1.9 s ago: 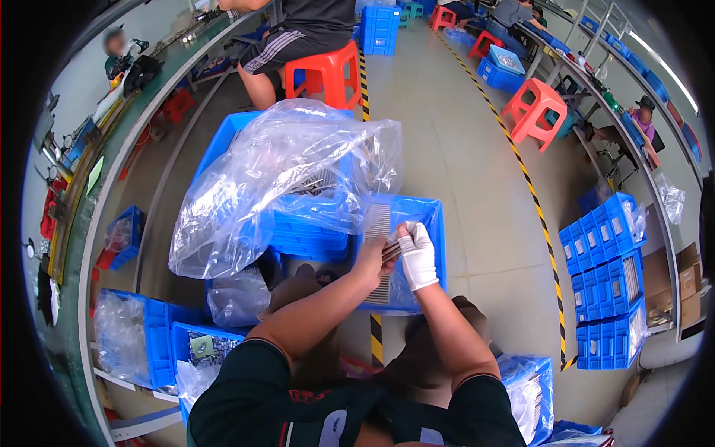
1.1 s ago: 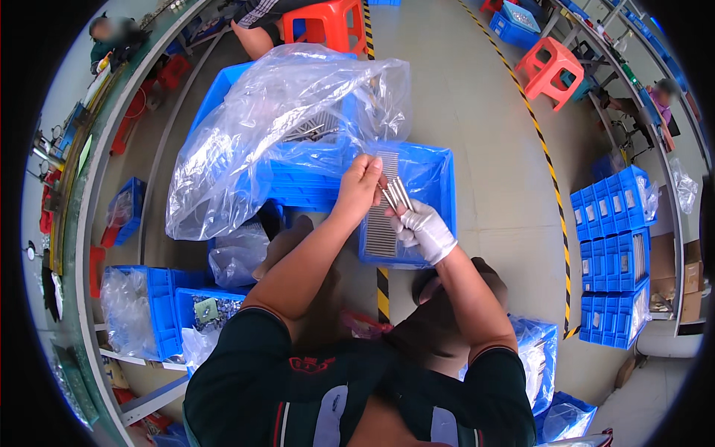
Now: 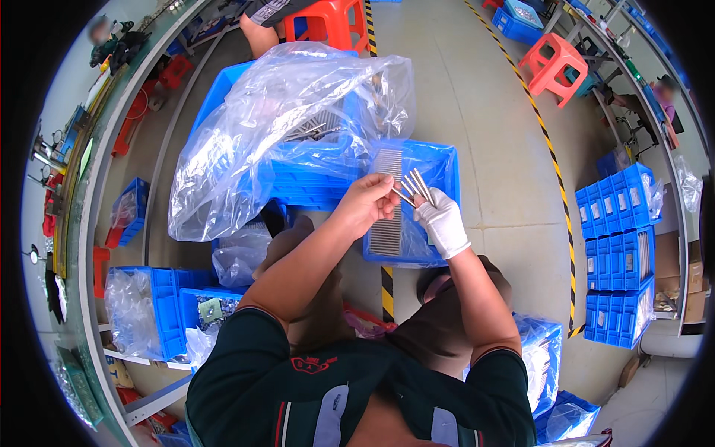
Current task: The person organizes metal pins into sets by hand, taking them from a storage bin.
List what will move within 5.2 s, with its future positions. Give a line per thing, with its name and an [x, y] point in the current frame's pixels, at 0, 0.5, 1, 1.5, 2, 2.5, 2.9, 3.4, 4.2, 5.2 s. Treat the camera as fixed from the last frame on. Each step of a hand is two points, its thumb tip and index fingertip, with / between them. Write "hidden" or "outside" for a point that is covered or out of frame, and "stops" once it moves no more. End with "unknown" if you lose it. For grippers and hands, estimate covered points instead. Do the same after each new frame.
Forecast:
bunch of metal pins: [414, 191] [417, 189] [419, 188] [411, 197] [410, 197] [406, 200] [405, 203] [402, 209] [396, 215] [414, 213]
left hand: [390, 178]/[396, 188] [391, 182]/[399, 186] [388, 175]/[393, 180] [396, 191]/[397, 195] [395, 190]/[396, 194] [389, 182]/[393, 188] [392, 189]/[393, 194] [390, 189]/[391, 193] [386, 185]/[389, 190] [371, 162]/[379, 173]
right hand: [416, 199]/[415, 204] [418, 198]/[418, 200] [419, 196]/[417, 199] [415, 202]/[415, 203] [413, 203]/[417, 201] [411, 205]/[413, 212] [410, 207]/[412, 207] [405, 213]/[402, 219] [399, 218]/[397, 224] [418, 219]/[421, 215]

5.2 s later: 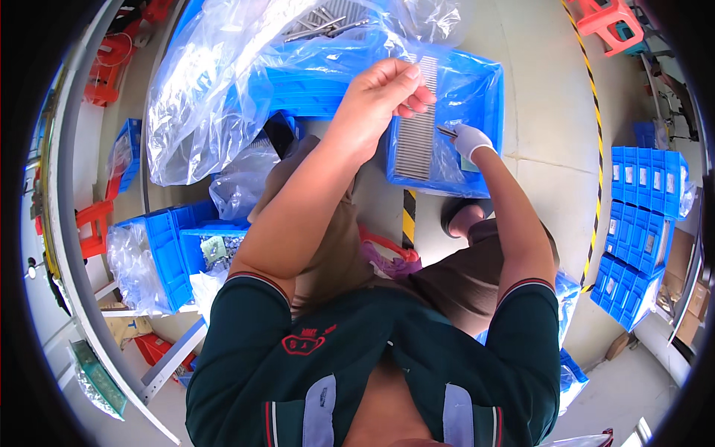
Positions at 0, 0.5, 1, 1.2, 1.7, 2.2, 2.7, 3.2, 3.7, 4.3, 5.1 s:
bunch of metal pins: [448, 132] [425, 108] [415, 107] hidden hidden hidden hidden hidden hidden hidden hidden
left hand: [416, 69]/[424, 86] [395, 72]/[405, 88] [389, 75]/[398, 90] [388, 74]/[399, 88] [388, 76]/[396, 90] [396, 77]/[405, 92] [402, 78]/[410, 92] [440, 107]/[439, 119] [412, 215]/[408, 223] [399, 207]/[396, 214] [405, 210]/[402, 217]
right hand: [453, 139]/[456, 135] [434, 112]/[432, 110] [423, 108]/[420, 103] [424, 103]/[419, 99] [428, 95]/[426, 92] [447, 91]/[420, 102] [468, 106]/[448, 94] [582, 239]/[575, 234] [532, 325]/[530, 320] [508, 303]/[515, 302] [515, 291]/[520, 285]

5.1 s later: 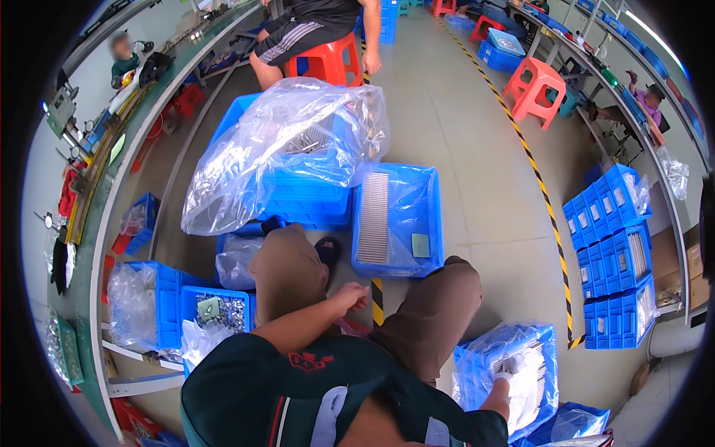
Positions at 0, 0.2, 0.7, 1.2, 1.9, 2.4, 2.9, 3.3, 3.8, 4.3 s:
bunch of metal pins: hidden [507, 366] [509, 365] [519, 353] [540, 325] [407, 202] [397, 218] [397, 222] [398, 222] [406, 219]
left hand: [368, 287]/[366, 295] [373, 287]/[370, 295] [379, 286]/[376, 293] [377, 285]/[374, 292] [382, 272]/[381, 281] [365, 200]/[368, 208] [374, 211]/[378, 216] [379, 217]/[380, 221] [382, 217]/[382, 223] [390, 215]/[390, 221]
right hand: [497, 363]/[502, 358] [502, 363]/[508, 357] [508, 358]/[516, 356] [499, 367]/[507, 358] [536, 324]/[530, 324] [405, 208]/[403, 217] [395, 222]/[395, 229] [398, 228]/[400, 234] [397, 228]/[399, 233] [404, 223]/[404, 228]

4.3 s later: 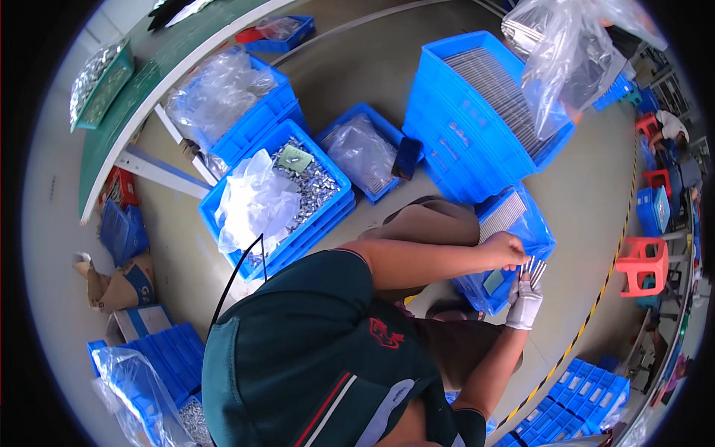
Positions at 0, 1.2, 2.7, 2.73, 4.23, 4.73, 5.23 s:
bunch of metal pins: [532, 273] [532, 269] [530, 255] [529, 255] [523, 255] stops
left hand: [529, 260]/[523, 262] [436, 279]/[436, 271] [523, 244]/[519, 244] stops
right hand: [525, 272]/[520, 274] [529, 271]/[519, 270] [525, 256]/[520, 258] [525, 256]/[520, 257] [518, 257]/[517, 263] stops

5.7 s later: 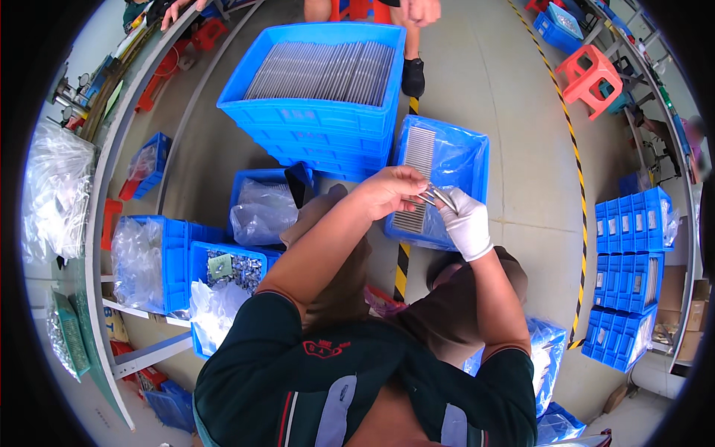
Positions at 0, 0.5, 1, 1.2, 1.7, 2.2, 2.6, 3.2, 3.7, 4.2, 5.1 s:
right hand: [441, 200]/[443, 201] [441, 198]/[443, 198] [442, 199]/[443, 197] [442, 199]/[444, 198] [440, 198]/[440, 202] [437, 202]/[435, 209] [438, 202]/[435, 214] [433, 203]/[430, 216] [435, 201]/[430, 209] [437, 198]/[427, 211] [427, 206]/[423, 220]

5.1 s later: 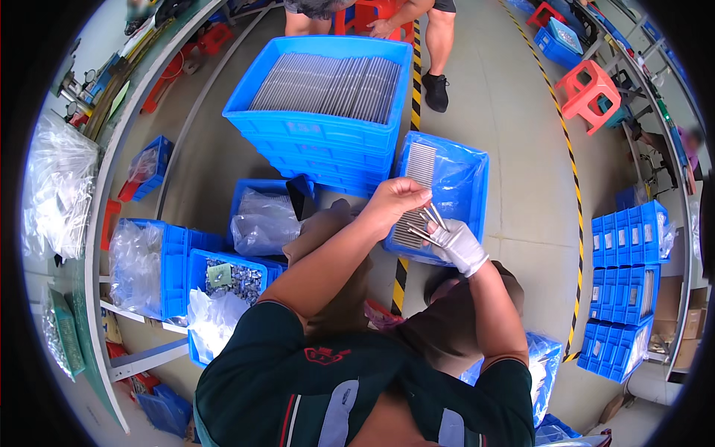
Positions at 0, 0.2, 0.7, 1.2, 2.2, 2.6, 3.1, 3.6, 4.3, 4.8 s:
bunch of metal pins: [430, 226] [429, 227] [438, 218] [437, 197] [414, 223] [415, 218] [421, 211] [446, 198] [445, 198] [435, 202]
left hand: [428, 193]/[428, 196] [431, 202]/[429, 203] [416, 176]/[419, 181] [431, 187]/[440, 184] [428, 185]/[422, 186] [419, 177]/[412, 180] [417, 175]/[413, 179] [417, 180]/[418, 189] [422, 192]/[423, 197] [420, 184]/[421, 189]
right hand: [429, 224]/[424, 236] [428, 226]/[424, 239] [449, 215]/[434, 231] [449, 178]/[446, 176] [410, 227]/[407, 231] [416, 218]/[408, 222] [419, 213]/[415, 219] [445, 204]/[440, 204] [444, 204]/[440, 205] [438, 207]/[435, 205]

